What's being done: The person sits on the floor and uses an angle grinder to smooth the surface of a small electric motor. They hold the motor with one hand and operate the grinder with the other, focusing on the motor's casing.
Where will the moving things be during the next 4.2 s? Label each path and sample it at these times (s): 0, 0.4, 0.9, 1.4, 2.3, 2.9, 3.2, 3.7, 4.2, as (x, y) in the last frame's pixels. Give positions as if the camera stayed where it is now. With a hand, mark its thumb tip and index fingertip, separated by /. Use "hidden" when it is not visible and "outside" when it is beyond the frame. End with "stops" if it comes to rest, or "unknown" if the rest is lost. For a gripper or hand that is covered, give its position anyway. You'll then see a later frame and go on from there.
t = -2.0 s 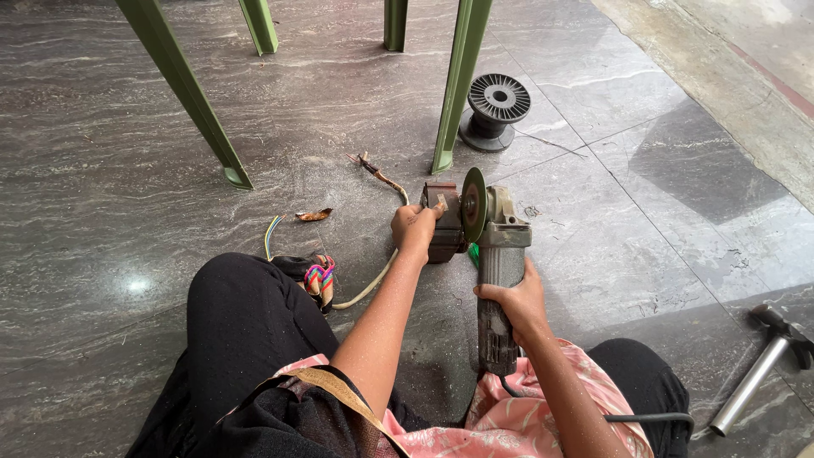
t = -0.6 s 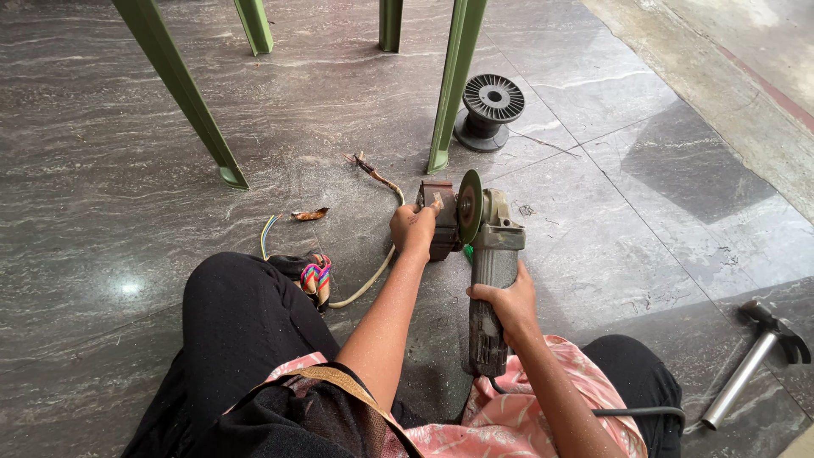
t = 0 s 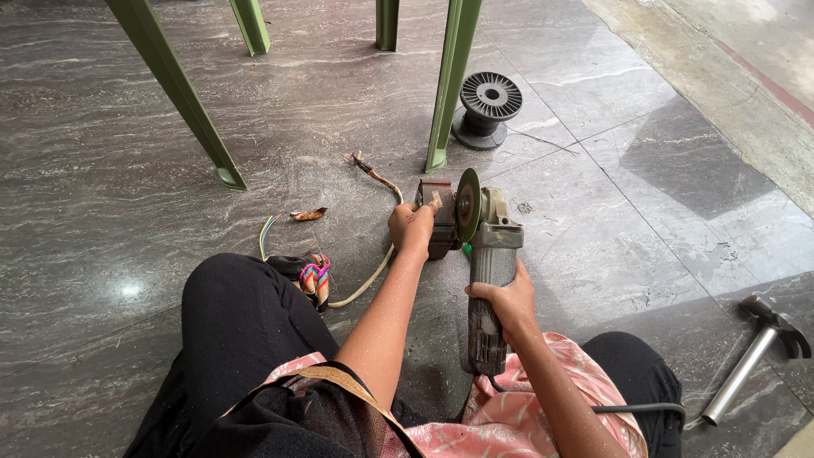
grey angle grinder: (491, 266) (491, 266) (491, 267) (490, 267) (490, 268) (491, 269) (492, 270) (491, 270) (523, 255)
right hand: (470, 290)/(491, 262) (470, 289)/(490, 262) (470, 290)/(491, 262) (469, 290)/(490, 263) (469, 290)/(490, 265) (469, 290)/(491, 264) (470, 292)/(492, 265) (469, 291)/(491, 266) (494, 278)/(521, 255)

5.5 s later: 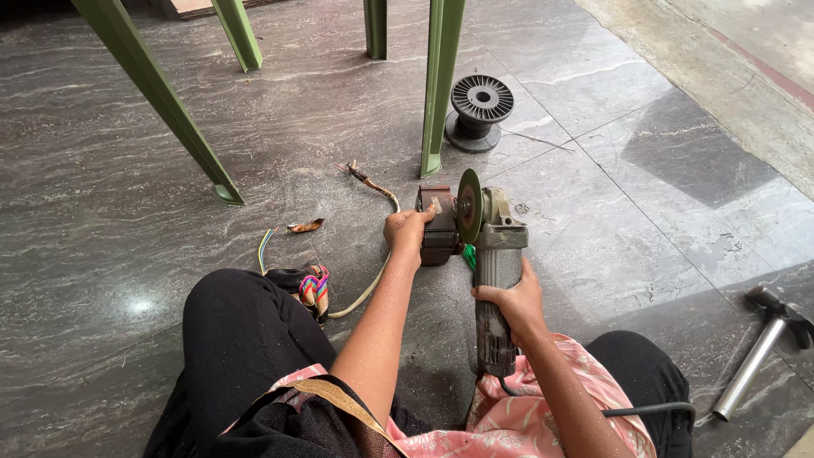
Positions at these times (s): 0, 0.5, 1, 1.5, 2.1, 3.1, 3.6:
left hand: (433, 209)/(422, 229) (434, 211)/(425, 227) (434, 210)/(426, 231) (434, 210)/(433, 221) (431, 210)/(407, 209) (431, 209)/(410, 208) (431, 209)/(429, 208)

